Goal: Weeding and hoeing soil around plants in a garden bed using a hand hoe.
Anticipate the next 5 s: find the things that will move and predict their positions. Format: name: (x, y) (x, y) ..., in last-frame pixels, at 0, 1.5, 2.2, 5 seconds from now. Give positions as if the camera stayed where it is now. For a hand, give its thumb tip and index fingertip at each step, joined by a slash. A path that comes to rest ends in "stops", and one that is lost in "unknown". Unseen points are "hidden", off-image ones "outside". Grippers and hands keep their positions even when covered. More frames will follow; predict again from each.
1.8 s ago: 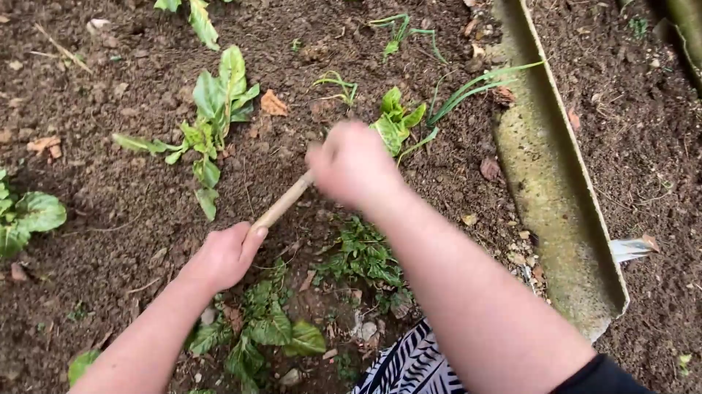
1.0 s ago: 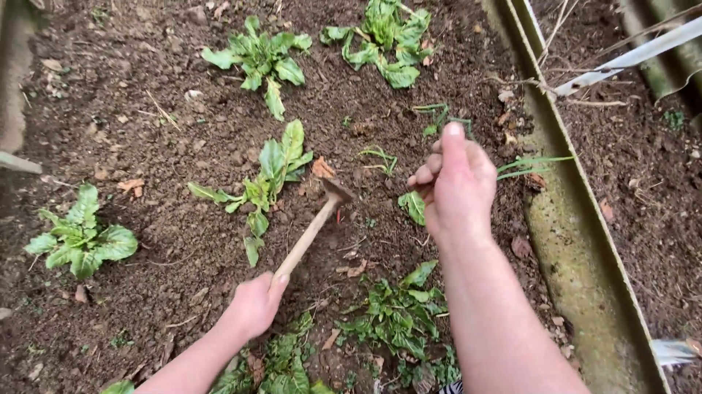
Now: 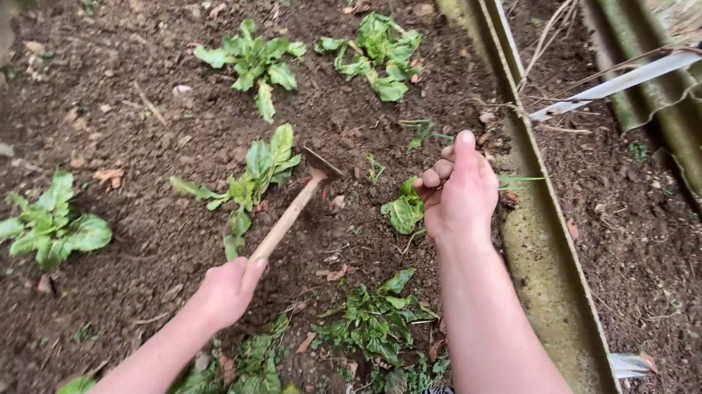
wooden-handled hand hoe: (281, 228) (115, 284) (116, 296) (169, 175)
left hand: (263, 260)/(254, 289) (107, 321)/(108, 351) (105, 325)/(105, 360) unknown
right hand: (468, 133)/(449, 151) (345, 165)/(345, 180) (353, 171)/(354, 186) (190, 208)/(208, 217)

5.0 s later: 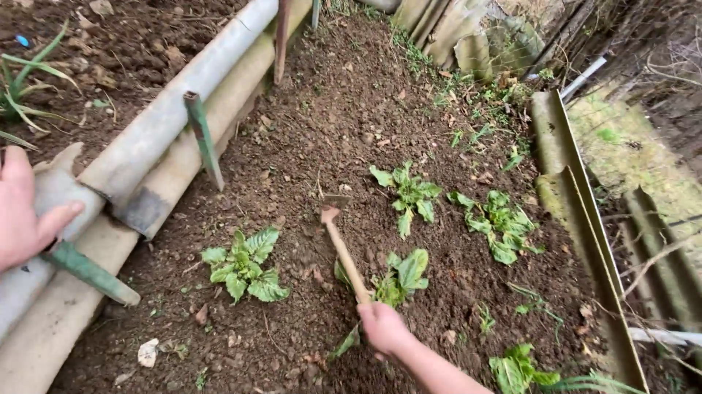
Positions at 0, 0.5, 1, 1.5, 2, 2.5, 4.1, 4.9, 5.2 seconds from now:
wooden-handled hand hoe: (351, 270) (357, 239) (356, 294) (334, 189) (477, 235) (502, 277) (375, 290) (339, 276) (347, 191)
right hand: (363, 307)/(363, 318) (357, 269)/(355, 280) (359, 326)/(355, 346) (338, 223)/(338, 237) (480, 276)/(475, 294) (499, 322)/(495, 335) (381, 316)/(374, 332) (343, 305)/(344, 318) (349, 222)/(345, 242)

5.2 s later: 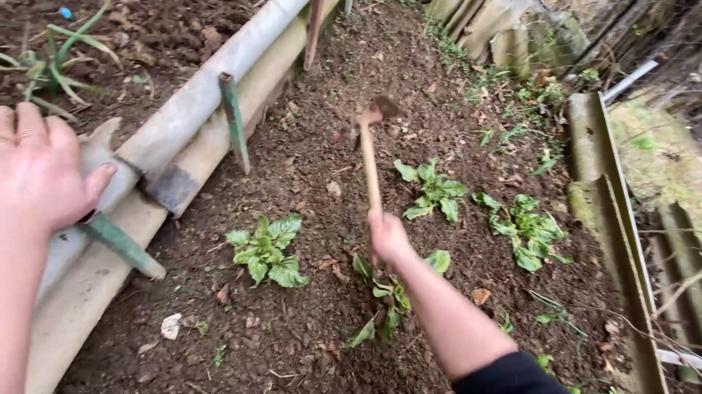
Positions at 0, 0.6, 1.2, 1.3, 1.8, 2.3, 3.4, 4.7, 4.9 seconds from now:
wooden-handled hand hoe: (372, 178) (367, 139) (315, 195) (327, 189) (363, 236) (516, 322) (461, 393) (441, 382) (380, 381)
left hand: (112, 169)/(50, 116) (125, 166)/(60, 118) (121, 167)/(60, 120) (121, 165)/(60, 119) (109, 161)/(63, 129) (460, 322)/(447, 331) outside outside/(404, 390) outside
right hand: (372, 210)/(366, 230) (363, 167)/(356, 180) (320, 222)/(314, 240) (325, 227)/(320, 243) (374, 275)/(373, 294) outside outside (615, 389)/outside (615, 387)/outside

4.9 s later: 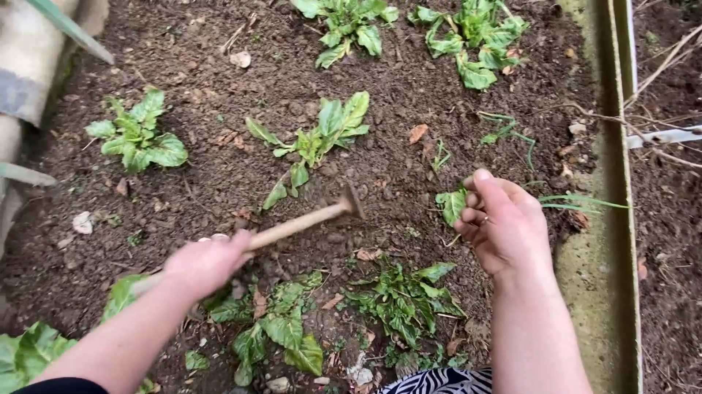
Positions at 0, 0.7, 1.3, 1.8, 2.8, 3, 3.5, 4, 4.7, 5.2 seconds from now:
wooden-handled hand hoe: (276, 232) (150, 236) (152, 238) (151, 234) (371, 136) (397, 127) (422, 99) (368, 147) (502, 285) (488, 277)
left hand: (250, 262)/(240, 257) (138, 282)/(115, 290) (137, 278)/(127, 287) (133, 284)/(119, 292) (361, 172)/(345, 173) (379, 160)/(365, 162) (407, 139)/(388, 140) (348, 186)/(330, 184) (460, 289)/(467, 277) (448, 284)/(446, 274)
right hand: (478, 174)/(469, 185) (446, 179)/(441, 188) (431, 180)/(426, 188) (448, 183)/(444, 191) (596, 173)/(566, 185) (577, 170)/(551, 180) (657, 190)/(629, 194) (700, 204)/(677, 206) outside outside

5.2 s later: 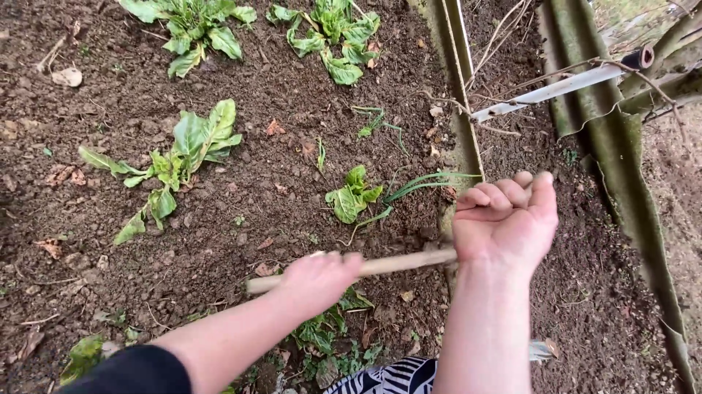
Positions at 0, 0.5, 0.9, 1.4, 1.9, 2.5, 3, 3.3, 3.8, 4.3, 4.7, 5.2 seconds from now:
wooden-handled hand hoe: (378, 266) (287, 248) (281, 250) (235, 251) (280, 224) (243, 200) (156, 272) (154, 282) (183, 303) (204, 308) (139, 282) (277, 226)
left hand: (343, 283)/(341, 273) (263, 269)/(254, 263) (257, 268)/(248, 261) (205, 289)/(190, 293) (281, 265)/(273, 274) (238, 239)/(225, 247) (122, 325)/(99, 340) (130, 339)/(110, 356) (149, 360)/(128, 374) (170, 353)/(161, 359) (109, 335)/(86, 342) (169, 341)/(164, 302)
right hand: (546, 175)/(530, 180) (527, 169)/(506, 166) (501, 161)/(481, 162) (483, 157)/(465, 166) (462, 159)/(441, 164) (472, 158)/(448, 163) (397, 167)/(382, 190) (285, 306)/(281, 280) (289, 334)/(281, 319) (302, 336)/(298, 323) (288, 345)/(279, 326) (264, 212)/(262, 217)

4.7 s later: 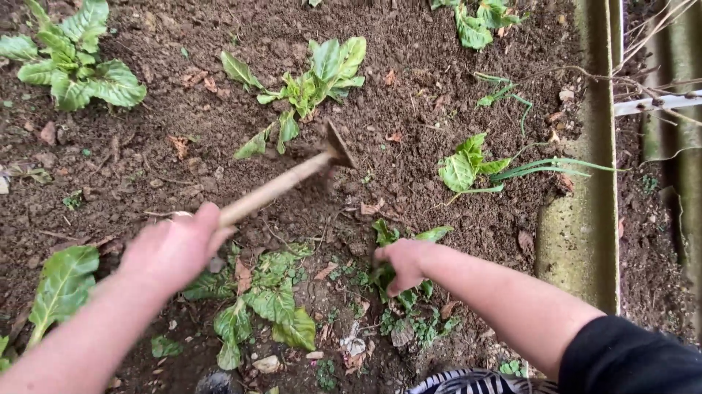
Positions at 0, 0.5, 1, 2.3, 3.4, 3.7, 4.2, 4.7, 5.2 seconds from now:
wooden-handled hand hoe: (263, 195) (410, 170) (393, 203) (239, 171) (454, 119) (435, 169) (427, 169) (420, 172) (417, 173)
left hand: (234, 238)/(210, 239) (301, 255)/(291, 219) (115, 247)/(107, 235) (98, 249)/(84, 230) (261, 130)/(265, 116) (299, 131)/(302, 125) (316, 116)/(314, 120) (334, 108)/(332, 88) (322, 116)/(341, 115)
right hand: (388, 294)/(373, 274) (399, 153)/(394, 158) (378, 192)/(377, 202) (224, 176)/(230, 180) (452, 98)/(439, 120) (415, 156)/(422, 179) (406, 158)/(416, 175) (403, 154)/(415, 167) (402, 157)/(415, 167)

